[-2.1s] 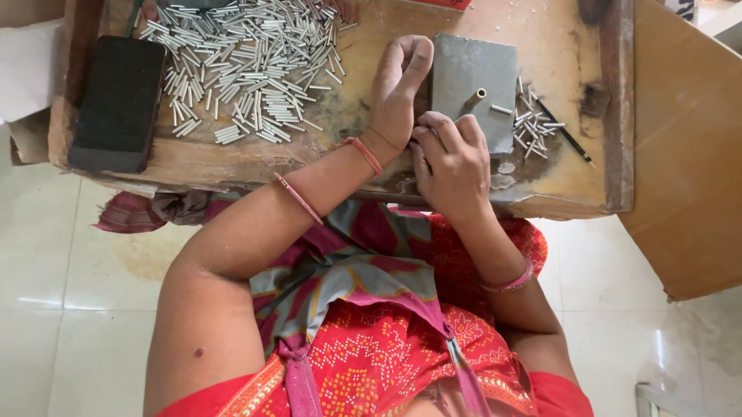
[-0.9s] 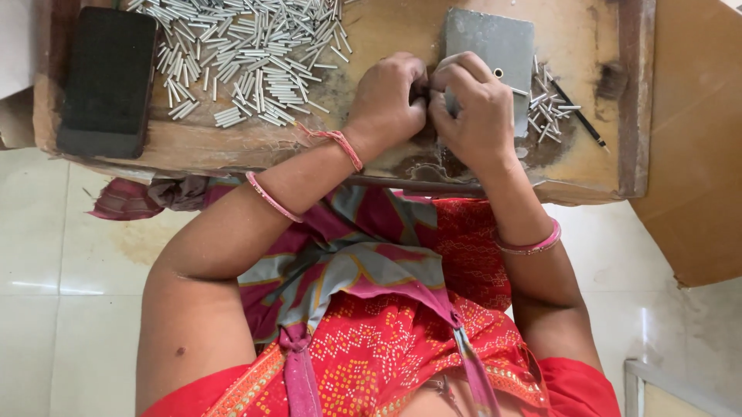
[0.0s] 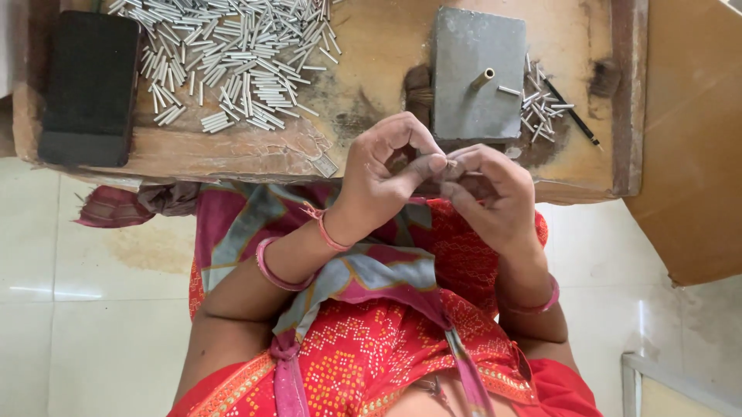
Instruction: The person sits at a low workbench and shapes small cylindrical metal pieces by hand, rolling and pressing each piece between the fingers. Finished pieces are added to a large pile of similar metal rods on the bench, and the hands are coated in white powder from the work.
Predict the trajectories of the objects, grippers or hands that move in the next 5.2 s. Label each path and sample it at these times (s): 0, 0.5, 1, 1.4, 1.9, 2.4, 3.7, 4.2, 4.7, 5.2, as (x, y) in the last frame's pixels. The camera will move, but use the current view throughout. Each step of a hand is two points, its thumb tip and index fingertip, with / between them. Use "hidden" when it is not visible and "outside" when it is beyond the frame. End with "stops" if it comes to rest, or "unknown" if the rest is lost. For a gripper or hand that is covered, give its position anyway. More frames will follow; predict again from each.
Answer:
small silver metal tube: (314, 68) (314, 68) hidden hidden hidden (474, 189) (510, 193) (524, 198) (530, 198) (545, 115)
left hand: (441, 161)/(432, 164) (414, 138)/(412, 132) (350, 116)/(363, 98) (444, 173)/(454, 161) (451, 199)/(456, 179) (447, 194)/(441, 189) (462, 197)/(459, 194) (479, 208)/(472, 201) (489, 208)/(474, 206) (472, 159)/(440, 72)
right hand: (448, 196)/(450, 184) (450, 173)/(454, 167) (442, 169)/(447, 165) (473, 169)/(467, 166) (466, 196)/(458, 177) (475, 197)/(474, 191) (481, 194)/(487, 185) (489, 198)/(504, 196) (484, 204)/(495, 202) (537, 124)/(547, 116)

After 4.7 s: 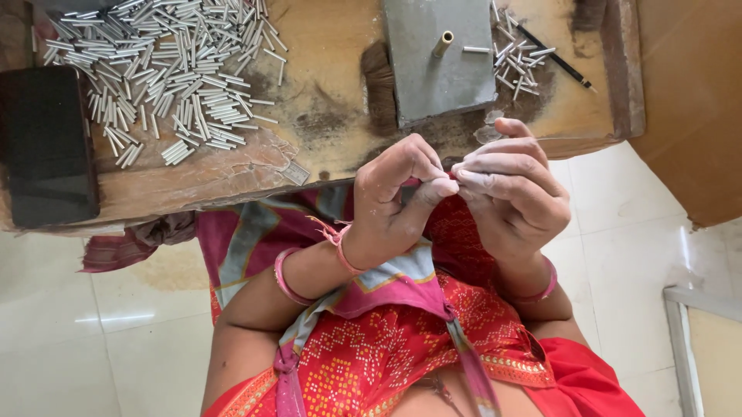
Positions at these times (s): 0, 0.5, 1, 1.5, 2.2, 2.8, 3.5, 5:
small silver metal tube: (452, 182) (491, 75) hidden hidden hidden hidden hidden hidden
left hand: (453, 185)/(438, 186) (440, 133)/(386, 43) (356, 38)/(391, 22) (355, 100)/(357, 84) (385, 132)/(380, 99) (395, 154)/(390, 147) (315, 127)/(305, 129) (403, 160)/(406, 149)
right hand: (450, 182)/(459, 178) (504, 81)/(513, 71) (410, 97)/(408, 93) (383, 98)/(382, 88) (418, 109)/(416, 107) (410, 150)/(416, 145) (380, 130)/(379, 115) (437, 146)/(430, 144)

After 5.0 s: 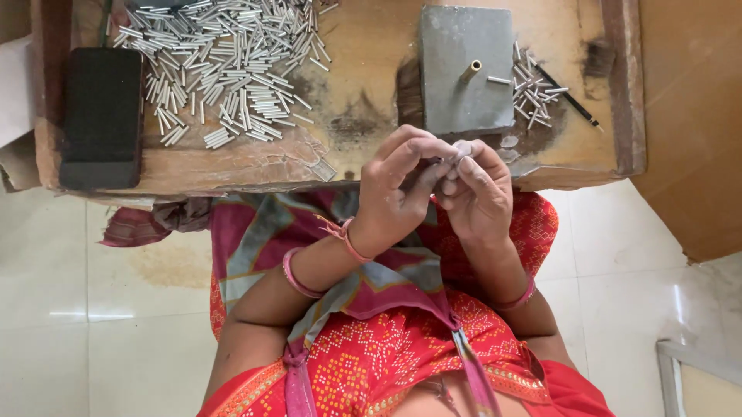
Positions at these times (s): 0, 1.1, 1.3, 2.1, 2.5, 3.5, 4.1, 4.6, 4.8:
small silver metal tube: hidden (460, 180) (460, 182) (454, 185) (457, 190) (470, 199) hidden hidden hidden
left hand: (440, 167)/(446, 156) (451, 187)/(440, 179) (452, 188)/(442, 181) (446, 191)/(438, 186) (452, 194)/(444, 191) (465, 199)/(454, 196) (470, 207)/(451, 207) (467, 213)/(448, 209) (468, 214)/(450, 212)
right hand: (469, 159)/(463, 156) (482, 186)/(481, 179) (481, 186)/(480, 180) (463, 187)/(466, 181) (467, 191)/(473, 187) (473, 198)/(481, 195) (475, 206)/(485, 205) (475, 209)/(482, 208) (476, 212)/(481, 211)

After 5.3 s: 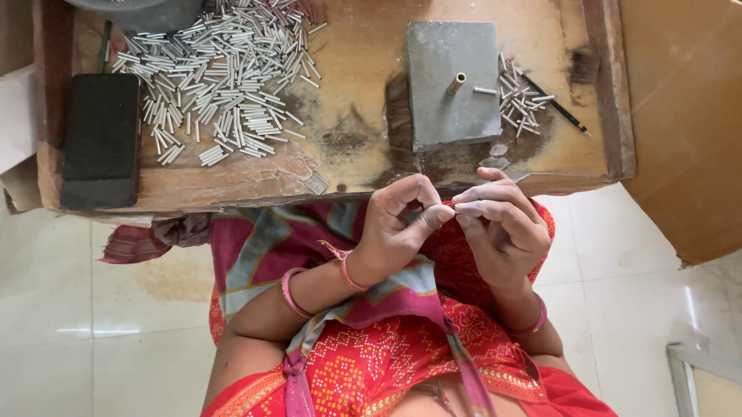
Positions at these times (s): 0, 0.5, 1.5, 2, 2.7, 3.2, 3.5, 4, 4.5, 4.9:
small silver metal tube: hidden (438, 193) (504, 99) hidden hidden hidden hidden hidden hidden hidden
left hand: (451, 212)/(435, 217) (438, 198)/(425, 203) (442, 160)/(393, 76) (381, 83)/(404, 57) (383, 145)/(384, 127) (404, 167)/(406, 130) (423, 184)/(428, 177) (424, 187)/(420, 191) (270, 145)/(277, 120) (283, 129)/(282, 118)
right hand: (457, 210)/(465, 211) (445, 200)/(451, 194) (509, 103)/(521, 93) (413, 145)/(410, 135) (396, 139)/(396, 128) (440, 143)/(435, 141) (441, 177)/(436, 176) (436, 193)/(441, 186) (471, 166)/(469, 160) (472, 166)/(472, 160)

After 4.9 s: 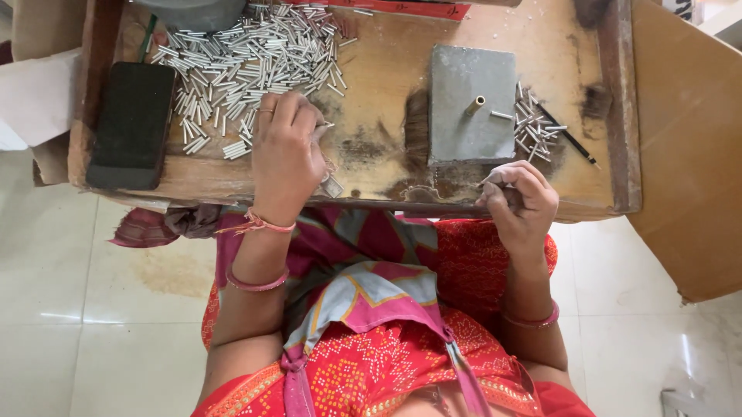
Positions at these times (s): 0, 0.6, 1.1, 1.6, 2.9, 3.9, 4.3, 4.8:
small silver metal tube: (327, 126) (396, 144) (403, 151) (410, 158) (421, 175) stops
left hand: (316, 133)/(317, 122) (385, 148)/(386, 143) (391, 156)/(396, 149) (398, 161)/(403, 154) (413, 175)/(415, 171) (412, 176)/(412, 170) (412, 180)/(414, 174) (414, 182)/(416, 178)
right hand: (493, 186)/(494, 181) (496, 189)/(498, 184) (497, 193)/(497, 189) (496, 196)/(498, 192) (492, 204)/(494, 199) (489, 208)/(494, 206) stops

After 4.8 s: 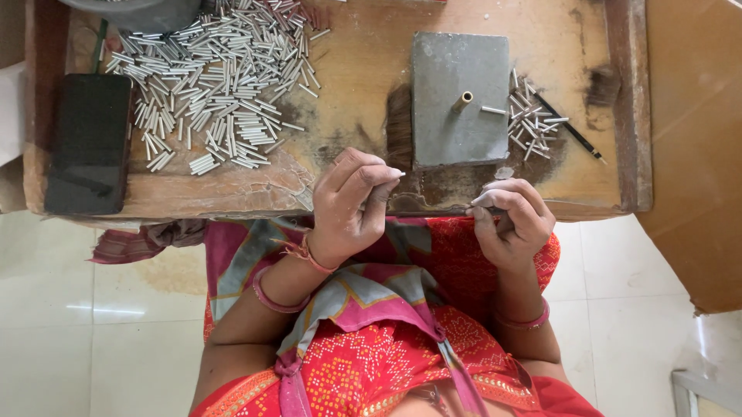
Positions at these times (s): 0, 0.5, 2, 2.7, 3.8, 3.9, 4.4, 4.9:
small silver metal tube: (400, 174) (400, 173) hidden (443, 215) (445, 210) (444, 210) (448, 217) (456, 228)
left hand: (392, 177)/(392, 174) (392, 179)/(394, 175) (438, 210)/(443, 199) (438, 233)/(451, 223) (441, 216)/(433, 214) (441, 217)/(433, 216) (442, 220)/(434, 215) (448, 225)/(440, 228)
right hand: (478, 202)/(485, 199) (477, 203)/(484, 200) (468, 203)/(461, 203) (459, 232)/(456, 222) (461, 212)/(461, 209) (461, 216)/(459, 211) (458, 224)/(467, 199) (461, 226)/(468, 222)

